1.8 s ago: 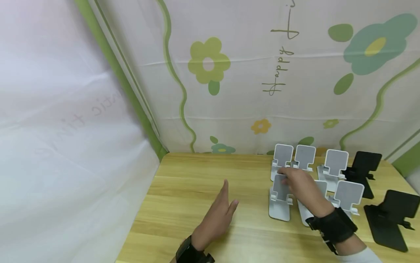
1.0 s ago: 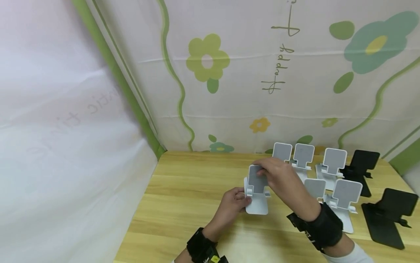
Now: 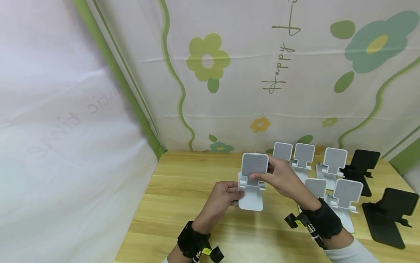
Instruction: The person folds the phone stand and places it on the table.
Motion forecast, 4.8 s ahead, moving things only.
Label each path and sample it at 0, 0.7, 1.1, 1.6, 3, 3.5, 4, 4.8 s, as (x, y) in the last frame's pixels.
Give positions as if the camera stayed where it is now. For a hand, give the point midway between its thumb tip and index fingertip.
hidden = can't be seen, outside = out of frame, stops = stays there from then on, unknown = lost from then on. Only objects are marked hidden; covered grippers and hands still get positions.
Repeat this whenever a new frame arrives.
white folding phone stand: (252, 183) (255, 188) (254, 188) (250, 188) (239, 176) (245, 181) (247, 183) (246, 185)
left hand: (246, 191) (249, 194) (248, 192) (244, 188) (233, 177) (237, 180) stops
right hand: (252, 171) (253, 169) (254, 166) (250, 176) (241, 186) (252, 171) (252, 174) (251, 177)

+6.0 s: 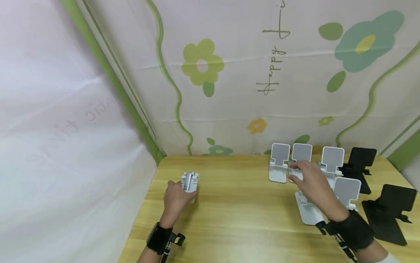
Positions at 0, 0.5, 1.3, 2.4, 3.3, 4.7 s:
white folding phone stand: (190, 183) (173, 180) (171, 179) (168, 183) stops
white folding phone stand: (310, 204) (310, 203) (310, 202) (263, 196) (255, 186) (244, 181)
left hand: (190, 195) (173, 192) (171, 190) (260, 203) (252, 195) (242, 183)
right hand: (289, 174) (300, 181) (304, 184) (260, 177) (255, 174) (248, 181)

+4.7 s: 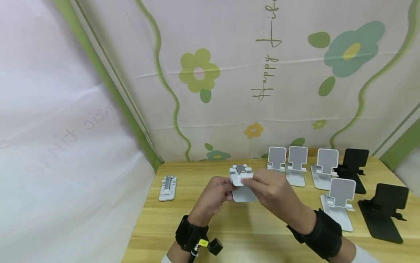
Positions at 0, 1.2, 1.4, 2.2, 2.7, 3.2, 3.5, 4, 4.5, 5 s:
white folding phone stand: (242, 183) (242, 183) (242, 183) (244, 185) (246, 184) (243, 181) (213, 176) (188, 181) stops
left hand: (241, 186) (239, 185) (239, 185) (241, 185) (243, 183) (248, 194) (214, 188) (191, 195) (188, 195) (192, 195)
right hand: (246, 183) (248, 176) (248, 176) (251, 181) (254, 182) (252, 184) (268, 173) (287, 172) (297, 173) (329, 181)

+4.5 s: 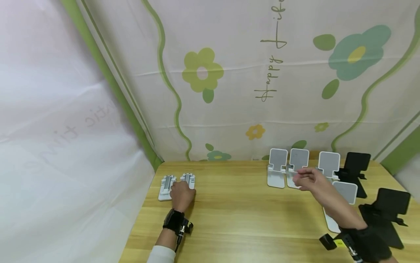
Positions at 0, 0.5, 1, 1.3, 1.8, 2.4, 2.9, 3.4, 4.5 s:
white folding phone stand: (341, 206) (337, 210) (337, 210) (331, 207) (284, 198) (259, 196) (257, 185) (263, 189) (245, 185)
left hand: (188, 196) (192, 196) (192, 188) (197, 181) (247, 194) (256, 204) (254, 197) (259, 200) (243, 189)
right hand: (299, 176) (330, 184) (337, 188) (328, 188) (283, 181) (255, 175) (255, 177) (259, 172) (245, 186)

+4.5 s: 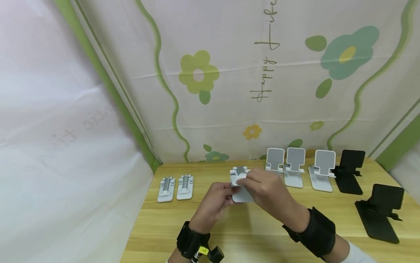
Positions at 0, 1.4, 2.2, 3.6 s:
white folding phone stand: (241, 184) (241, 183) (242, 183) (206, 181)
left hand: (240, 188) (236, 185) (237, 184) (210, 193)
right hand: (242, 185) (248, 175) (250, 178) (261, 181)

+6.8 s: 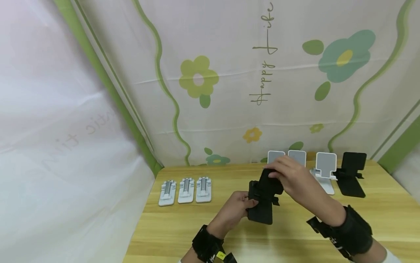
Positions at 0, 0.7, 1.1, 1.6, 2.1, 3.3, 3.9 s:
black folding phone stand: (264, 197) (259, 189) (259, 192) (258, 192) (251, 192) (244, 184) (246, 186)
left hand: (261, 201) (258, 196) (259, 198) (258, 197) (252, 192) (241, 183) (244, 185)
right hand: (269, 173) (261, 179) (259, 177) (260, 168) (255, 175) (254, 176) (255, 179)

